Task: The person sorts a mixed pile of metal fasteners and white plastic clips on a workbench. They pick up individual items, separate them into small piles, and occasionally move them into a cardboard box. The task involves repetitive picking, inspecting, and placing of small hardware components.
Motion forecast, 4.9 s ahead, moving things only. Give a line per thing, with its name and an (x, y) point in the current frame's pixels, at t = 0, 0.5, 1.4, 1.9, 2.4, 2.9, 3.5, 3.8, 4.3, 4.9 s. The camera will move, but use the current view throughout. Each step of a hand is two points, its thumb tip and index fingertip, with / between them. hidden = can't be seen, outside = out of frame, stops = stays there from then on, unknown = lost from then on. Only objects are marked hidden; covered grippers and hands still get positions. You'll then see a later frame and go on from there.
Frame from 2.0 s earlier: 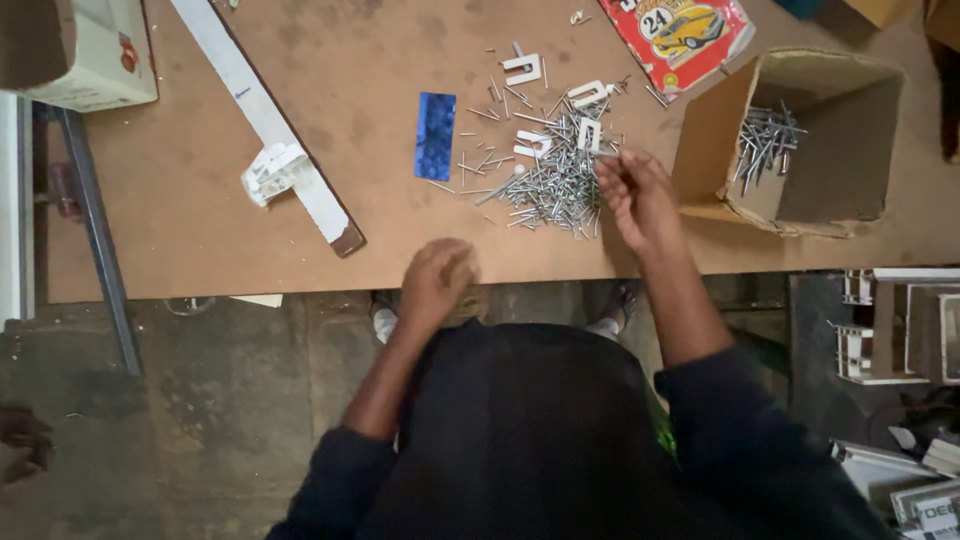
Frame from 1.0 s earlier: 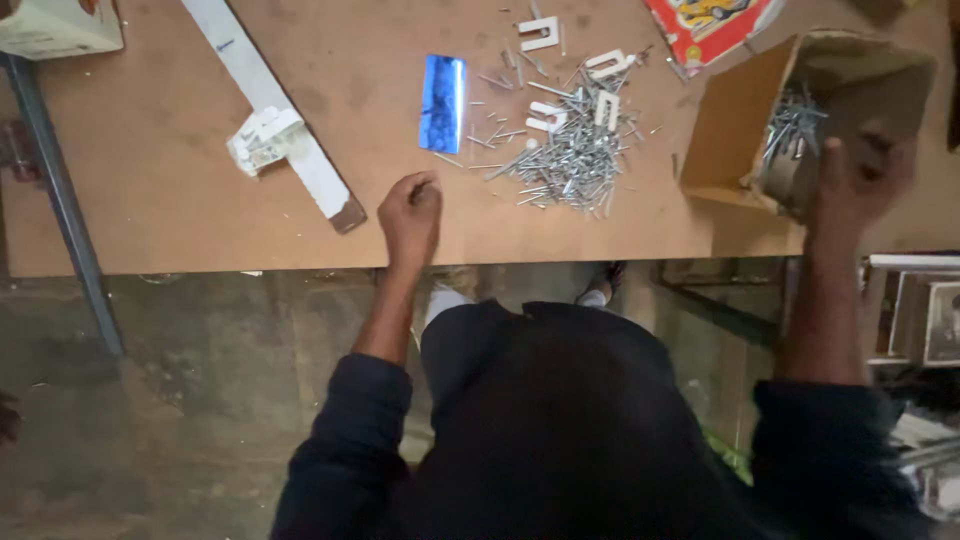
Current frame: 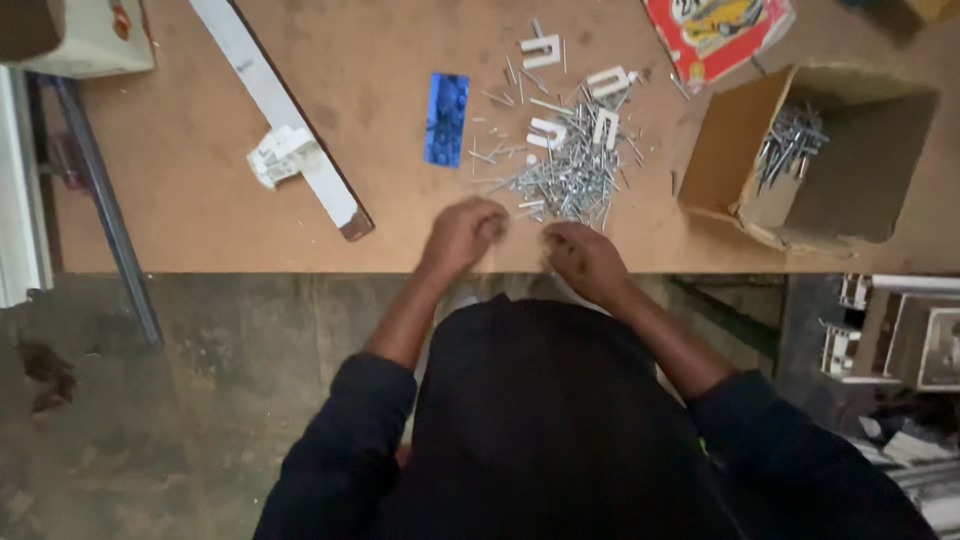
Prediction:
bunch of silver screws: hidden (516, 210) (596, 218) (598, 225) (596, 227) (547, 199) (534, 200) (541, 211) (531, 206) (483, 202)
left hand: (498, 223)/(501, 213) (469, 200)/(470, 190) (495, 156)/(492, 153) (514, 150)/(515, 148) (515, 146)/(517, 143) (539, 195)/(540, 181) (528, 193)/(525, 180) (534, 213)/(539, 202) (531, 203)/(532, 182) (477, 186)/(482, 174)
right hand: (550, 253)/(548, 230) (517, 219)/(514, 213) (600, 223)/(584, 221) (598, 237)/(584, 236) (595, 242)/(582, 240) (579, 203)/(562, 199) (561, 198)/(549, 190) (565, 203)/(555, 197) (538, 218)/(532, 206) (521, 209)/(525, 196)

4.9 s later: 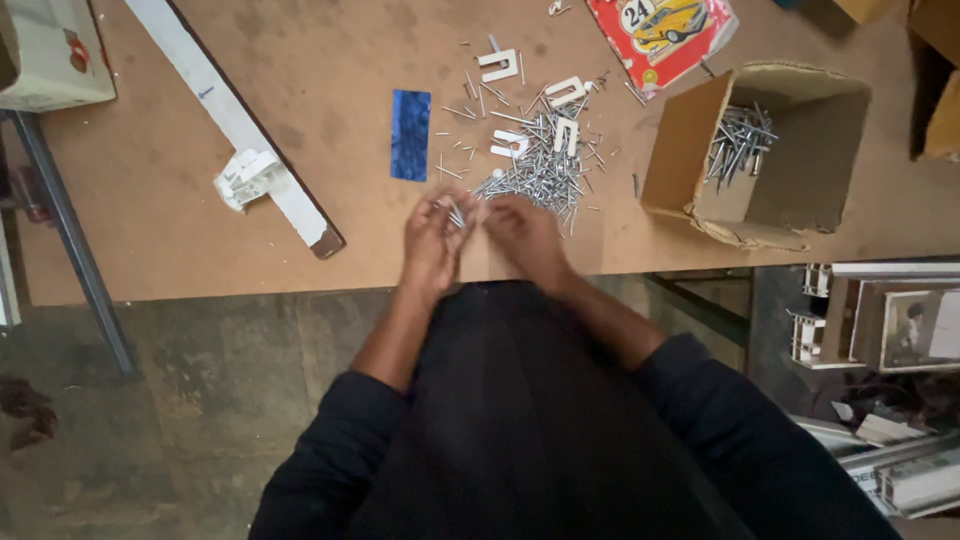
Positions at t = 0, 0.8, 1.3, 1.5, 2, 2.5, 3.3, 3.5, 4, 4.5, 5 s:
bunch of silver screws: (453, 213) (438, 181) (471, 198) (472, 208) (455, 210) (461, 210) (439, 222) (404, 241) (368, 270) (367, 253) (370, 239)
left hand: (445, 198)/(450, 186) (407, 150)/(439, 151) (454, 171)/(478, 170) (464, 176)/(480, 177) (447, 177)/(464, 184) (452, 176)/(470, 182) (433, 193)/(448, 203) (396, 212)/(412, 220) (360, 242)/(379, 246) (348, 232)/(375, 227) (352, 210)/(376, 211)
right hand: (489, 219)/(493, 205) (561, 168)/(568, 169) (536, 202)/(535, 198) (527, 201)/(531, 201) (564, 175)/(569, 172) (562, 173)/(570, 166) (525, 134)/(523, 133) (533, 81)/(537, 77) (518, 77)/(526, 57) (460, 159)/(450, 133) (473, 116)/(476, 112)

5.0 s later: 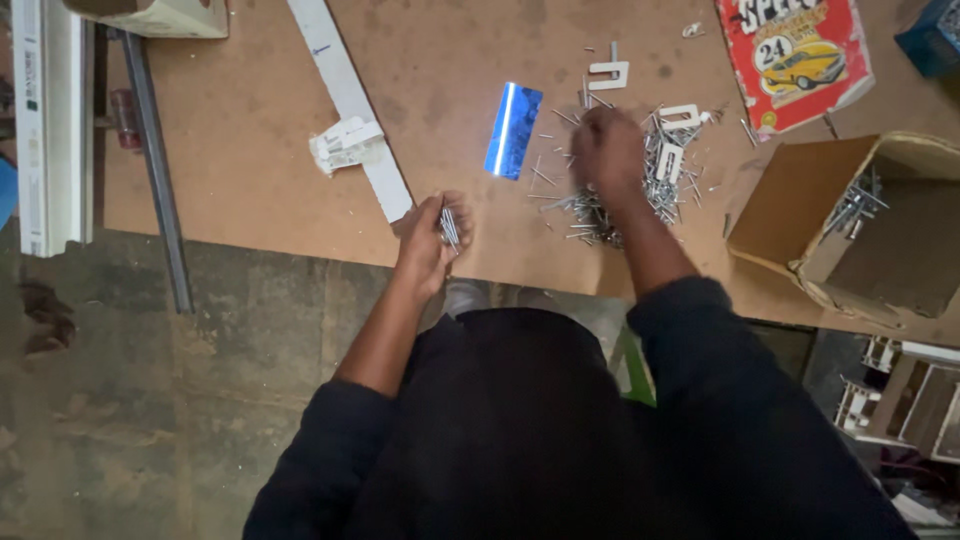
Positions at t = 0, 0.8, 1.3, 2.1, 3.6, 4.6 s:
bunch of silver screws: (449, 226) (472, 222) (476, 209) hidden (429, 71) (429, 71)
left hand: (435, 194)/(457, 199) (467, 190)/(474, 182) (488, 184)/(477, 168) (429, 64)/(436, 36) (584, 114)/(593, 109) (613, 127)/(624, 118)
right hand: (580, 125)/(583, 120) (562, 146)/(564, 130) (559, 261)/(561, 245) (568, 323)/(573, 317) (668, 360)/(670, 350) (637, 374)/(636, 369)

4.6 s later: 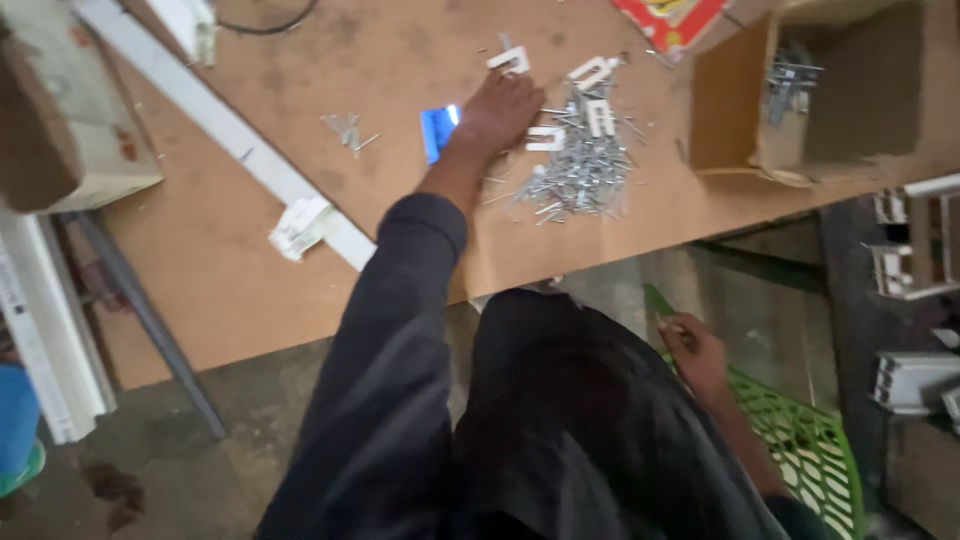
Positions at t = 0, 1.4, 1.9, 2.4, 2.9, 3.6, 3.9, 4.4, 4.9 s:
bunch of silver screws: hidden hidden hidden hidden (599, 133) (602, 145) (613, 138) (597, 130) (581, 121)
left hand: (535, 109)/(542, 96) (481, 319)/(476, 311) (481, 343)/(475, 333) (485, 312)/(480, 303) (491, 313)/(485, 304) (454, 402)/(437, 394) (462, 373)/(448, 362) (461, 385)/(446, 375) (471, 387)/(466, 375)
right hand: (664, 325)/(663, 321) (587, 175)/(588, 168) (566, 127)/(568, 118) (570, 118)/(576, 116) (607, 134)/(590, 119) (606, 133)/(598, 125) (610, 104)/(608, 120) (552, 140)/(552, 135) (581, 98)/(571, 107)

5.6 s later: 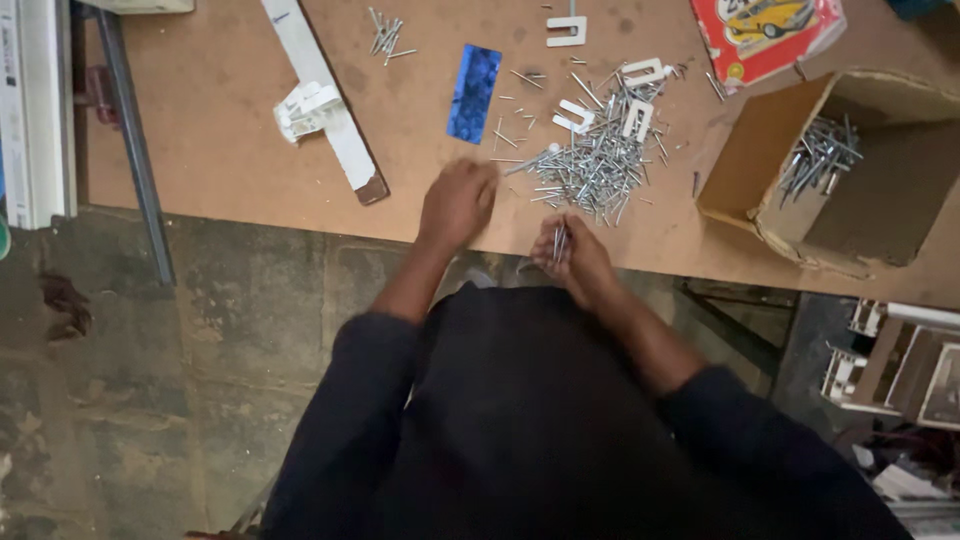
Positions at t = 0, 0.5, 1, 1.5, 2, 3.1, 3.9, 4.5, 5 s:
bunch of silver screws: (559, 243) (610, 252) (562, 244) (598, 254) (606, 188) (618, 265) (663, 220) (642, 215) (597, 244)
left hand: (489, 186)/(489, 177) (503, 144)/(503, 141) (532, 190)/(531, 182) (527, 182)/(523, 177) (517, 194)/(512, 194) (553, 157)/(556, 156) (538, 221)/(535, 216) (521, 248)/(523, 244) (558, 239)/(565, 236)
right hand: (572, 214)/(548, 225) (635, 233)/(606, 237) (569, 219)/(554, 226) (608, 227)/(591, 238) (580, 172)/(590, 189) (627, 239)/(611, 248) (634, 220)/(638, 225) (625, 220)/(629, 217) (571, 246)/(568, 249)

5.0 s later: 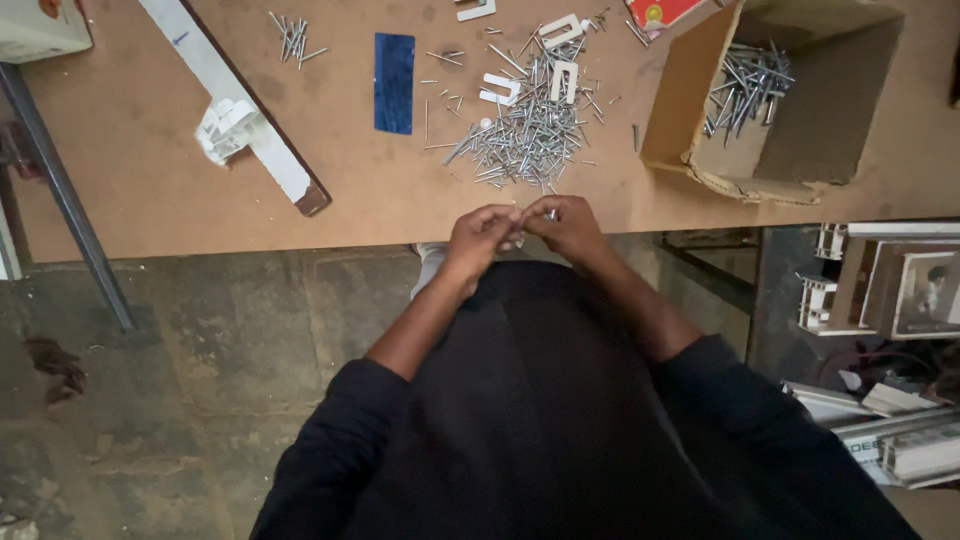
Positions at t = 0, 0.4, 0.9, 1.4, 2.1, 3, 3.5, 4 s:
bunch of silver screws: (552, 214) (587, 167) (600, 156) (624, 177) (489, 206) hidden hidden hidden
left hand: (512, 217)/(520, 212) (482, 224)/(483, 219) (468, 223)/(469, 215) (471, 213)/(472, 204) (478, 189)/(495, 189) (379, 116)/(381, 106) (282, 27)/(277, 0) (308, 61)/(295, 15)
right hand: (526, 222)/(524, 225) (559, 168)/(570, 165) (578, 152)/(586, 147) (604, 168)/(606, 162) (505, 207)/(505, 191) (424, 203)/(422, 188) (479, 257)/(481, 251) (478, 248)/(483, 238)

